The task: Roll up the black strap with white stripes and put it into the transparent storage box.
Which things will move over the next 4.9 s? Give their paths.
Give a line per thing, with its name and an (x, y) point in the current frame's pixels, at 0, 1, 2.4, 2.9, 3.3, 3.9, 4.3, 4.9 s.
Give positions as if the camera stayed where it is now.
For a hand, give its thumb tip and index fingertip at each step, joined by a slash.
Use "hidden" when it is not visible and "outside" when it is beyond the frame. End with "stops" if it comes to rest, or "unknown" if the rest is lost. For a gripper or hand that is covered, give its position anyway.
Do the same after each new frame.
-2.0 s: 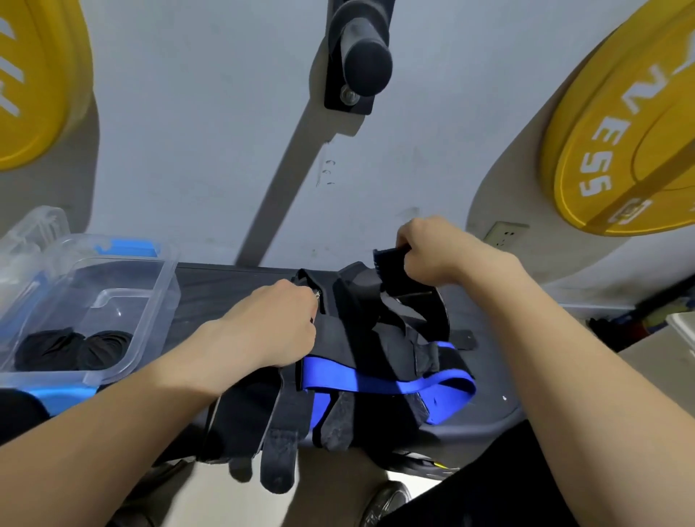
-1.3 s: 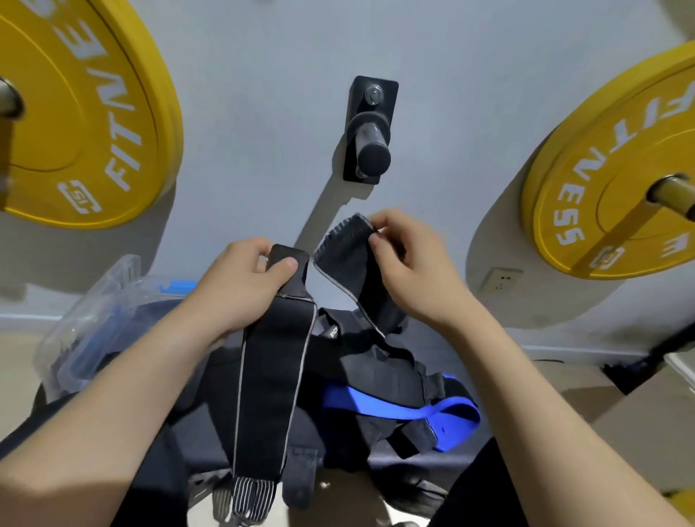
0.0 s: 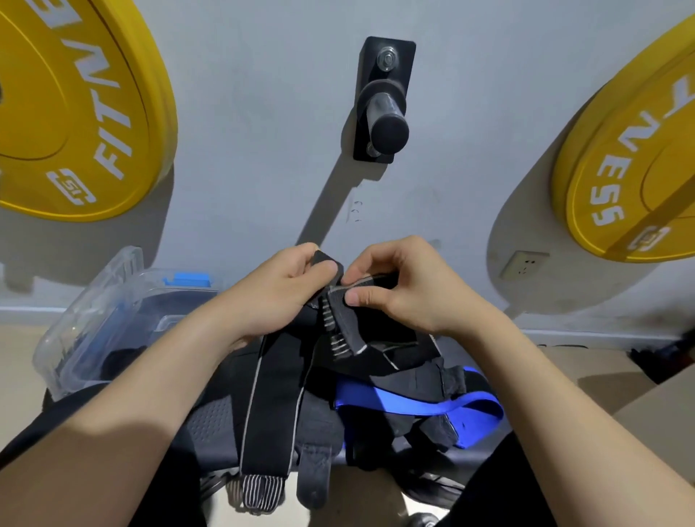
black strap with white stripes: (276, 391) (294, 364) (217, 411) (209, 419) (210, 425) (223, 411) (223, 388) (231, 421)
black strap with white stripes: (378, 331) (380, 270) (317, 295) (304, 349) (284, 373) (302, 322) (362, 351) (368, 364)
left hand: (341, 263)/(325, 284) (273, 246)/(261, 266) (254, 324)/(255, 335) (255, 322)/(270, 331) (263, 324)/(278, 323) (264, 317)/(256, 314) (250, 276)/(238, 289) (314, 334)/(316, 288)
right hand: (351, 298)/(350, 287) (419, 251)/(413, 251) (346, 254)/(360, 251) (322, 295)/(308, 283) (287, 328)/(272, 299) (313, 314)/(336, 312) (319, 309)/(352, 318) (326, 320)/(314, 326)

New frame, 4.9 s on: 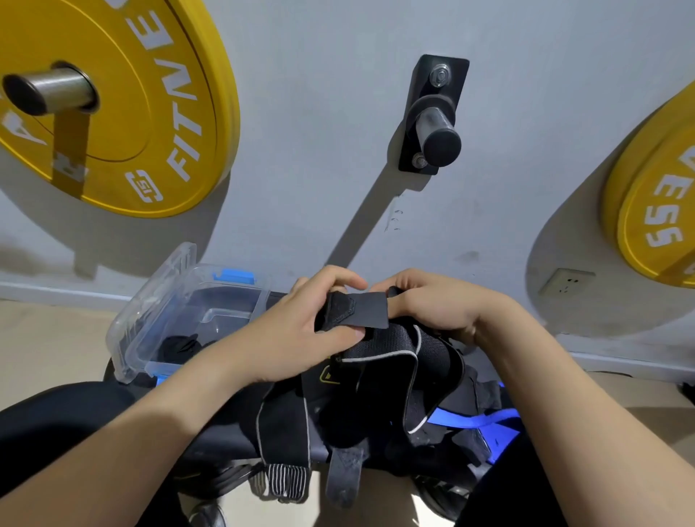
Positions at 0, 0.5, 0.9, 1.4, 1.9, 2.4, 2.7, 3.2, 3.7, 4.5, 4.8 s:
black strap with white stripes: (285, 407) (286, 416) (290, 393) (213, 420) (242, 507) (332, 412) (381, 367) (354, 290) (328, 307) (310, 300) (314, 297)
black strap with white stripes: (410, 367) (409, 365) (382, 364) (398, 394) (334, 508) (279, 474) (295, 498) (297, 480) (293, 466) (288, 422) (290, 421)
left hand: (362, 334)/(366, 290) (381, 370)/(367, 277) (356, 338)/(347, 338) (307, 321)/(310, 322) (237, 416)/(317, 417) (280, 370)/(306, 334) (261, 362)/(273, 375) (327, 339)/(291, 372) (328, 210)/(332, 202) (328, 227)/(329, 184) (334, 216)/(333, 185)
right hand: (372, 322)/(359, 327) (352, 290)/(342, 319) (356, 334)/(372, 334) (387, 368)/(415, 372) (372, 437)/(382, 442) (330, 436)/(296, 412) (386, 320)/(355, 313) (389, 253)/(395, 219) (341, 235)/(338, 208) (335, 223)/(342, 196) (344, 215)/(349, 200)

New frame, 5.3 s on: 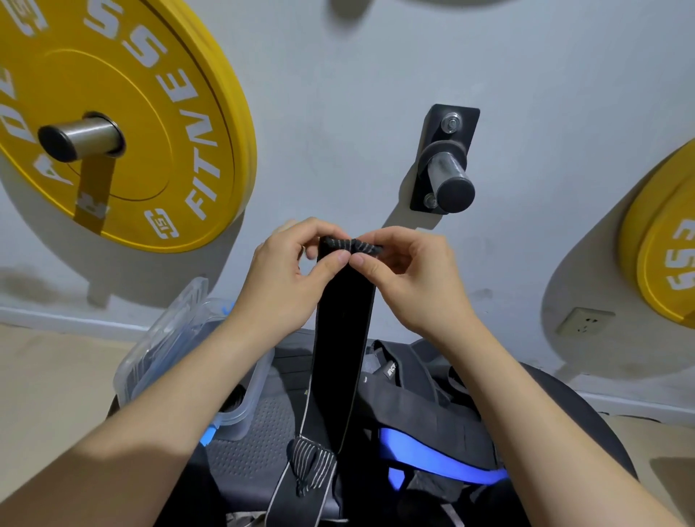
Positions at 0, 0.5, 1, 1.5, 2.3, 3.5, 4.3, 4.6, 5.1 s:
black strap with white stripes: (340, 342) (318, 342) (331, 342) (335, 345) (331, 350) (326, 347) (320, 344) (327, 329) (339, 328)
black strap with white stripes: (302, 494) (289, 497) (299, 472) (305, 477) (302, 481) (304, 481) (308, 481) (304, 477) (314, 473)
left hand: (342, 253)/(347, 240) (310, 256)/(317, 238) (332, 266)/(335, 240) (343, 271)/(346, 262) (336, 272)/(329, 262) (332, 271)/(337, 261) (320, 251)/(338, 260) (326, 256)/(335, 250) (333, 261)/(343, 264)
right hand: (354, 255)/(357, 248) (332, 250)/(324, 242) (345, 267)/(356, 261) (359, 265)/(355, 256) (348, 273)/(349, 259) (339, 268)/(343, 260) (355, 253)/(343, 258) (348, 265)/(345, 252) (345, 274)/(347, 262)

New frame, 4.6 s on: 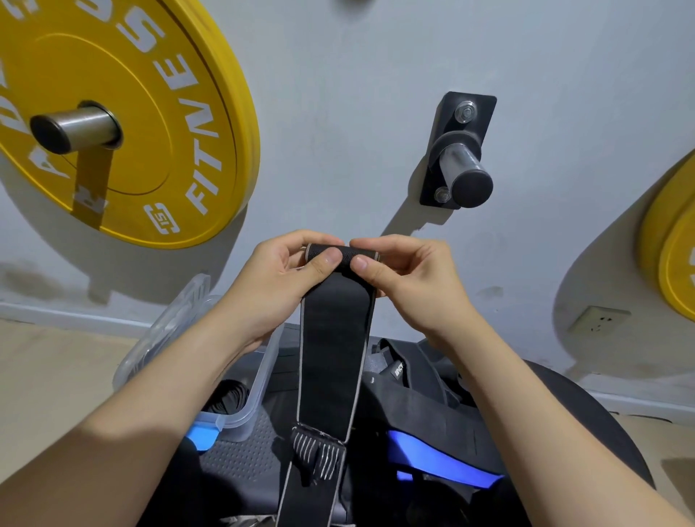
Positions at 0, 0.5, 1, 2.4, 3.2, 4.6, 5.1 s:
black strap with white stripes: (335, 331) (348, 330) (348, 321) (340, 290) (341, 255) hidden hidden
black strap with white stripes: (312, 489) (322, 485) (333, 480) (339, 451) (358, 422) (354, 366) (354, 364)
left hand: (334, 254)/(344, 247) (342, 259)/(352, 262) (335, 245)/(339, 272) (335, 248)/(339, 254) (346, 257)/(344, 244) (339, 257)/(349, 251) (337, 246)/(350, 260)
right hand: (357, 263)/(354, 249) (354, 273)/(357, 260) (355, 265)/(357, 250) (348, 260)/(354, 260) (355, 247)/(353, 245) (354, 272)/(355, 249) (349, 276)/(352, 254)

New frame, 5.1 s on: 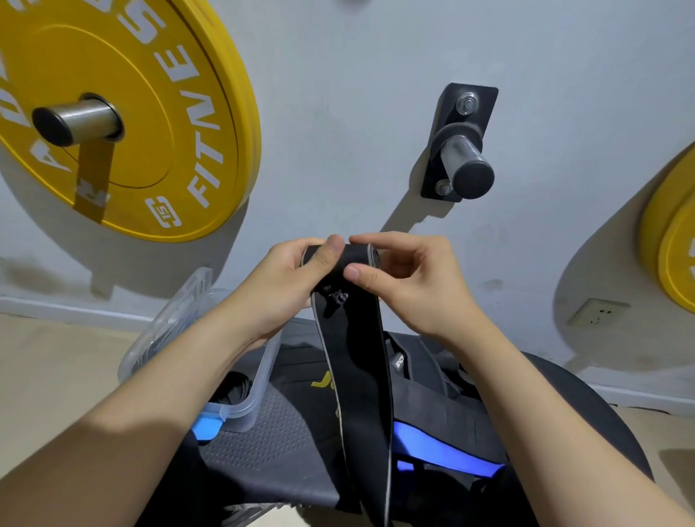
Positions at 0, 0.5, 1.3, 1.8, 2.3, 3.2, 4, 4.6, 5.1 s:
black strap with white stripes: (356, 353) (356, 326) (358, 304) (365, 252) (360, 262) (333, 271) (330, 246) (329, 254) (360, 272)
left hand: (339, 237)/(352, 251) (353, 260)/(349, 252) (329, 251)/(339, 217) (337, 293)/(357, 263) (343, 283)/(364, 267) (342, 269)/(330, 242) (347, 229)/(315, 239) (337, 248)/(325, 229) (342, 256)/(358, 262)
right hand: (351, 267)/(354, 244) (363, 249)/(353, 267) (353, 277)/(347, 290) (396, 231)/(385, 216) (413, 267)/(406, 223) (358, 272)/(329, 235) (337, 264)/(336, 277) (340, 271)/(342, 292) (395, 265)/(368, 247)

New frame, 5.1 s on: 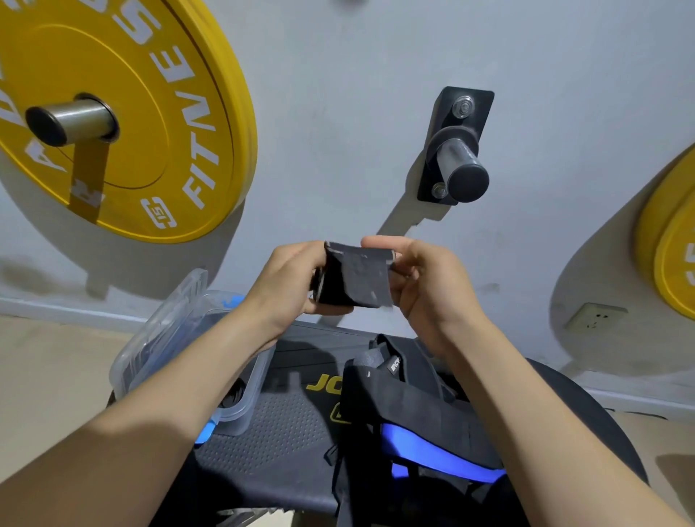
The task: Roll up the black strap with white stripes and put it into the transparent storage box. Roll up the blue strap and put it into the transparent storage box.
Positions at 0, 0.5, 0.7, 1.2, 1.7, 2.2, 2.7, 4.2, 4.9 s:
black strap with white stripes: (354, 275) (360, 273) (354, 274) (347, 270) (328, 282) (258, 289) (226, 356) (251, 365) (251, 365)
blue strap: (434, 455) (434, 455) (434, 455) (434, 455) (434, 455) (434, 455) (434, 455) (461, 470) (447, 409)
left hand: (335, 259)/(352, 265) (353, 302)/(348, 260) (354, 294)/(340, 258) (355, 280)/(345, 256) (317, 249)/(320, 268) (241, 262)/(243, 272) (212, 412)/(216, 390) (398, 467)/(370, 436) (397, 360)/(381, 377)
right hand: (389, 268)/(362, 249) (370, 253)/(390, 278) (362, 257)/(360, 268) (361, 244)/(355, 262) (332, 260)/(342, 247) (251, 275)/(258, 279) (243, 359)/(233, 353) (441, 453)/(447, 444) (420, 425)/(409, 348)

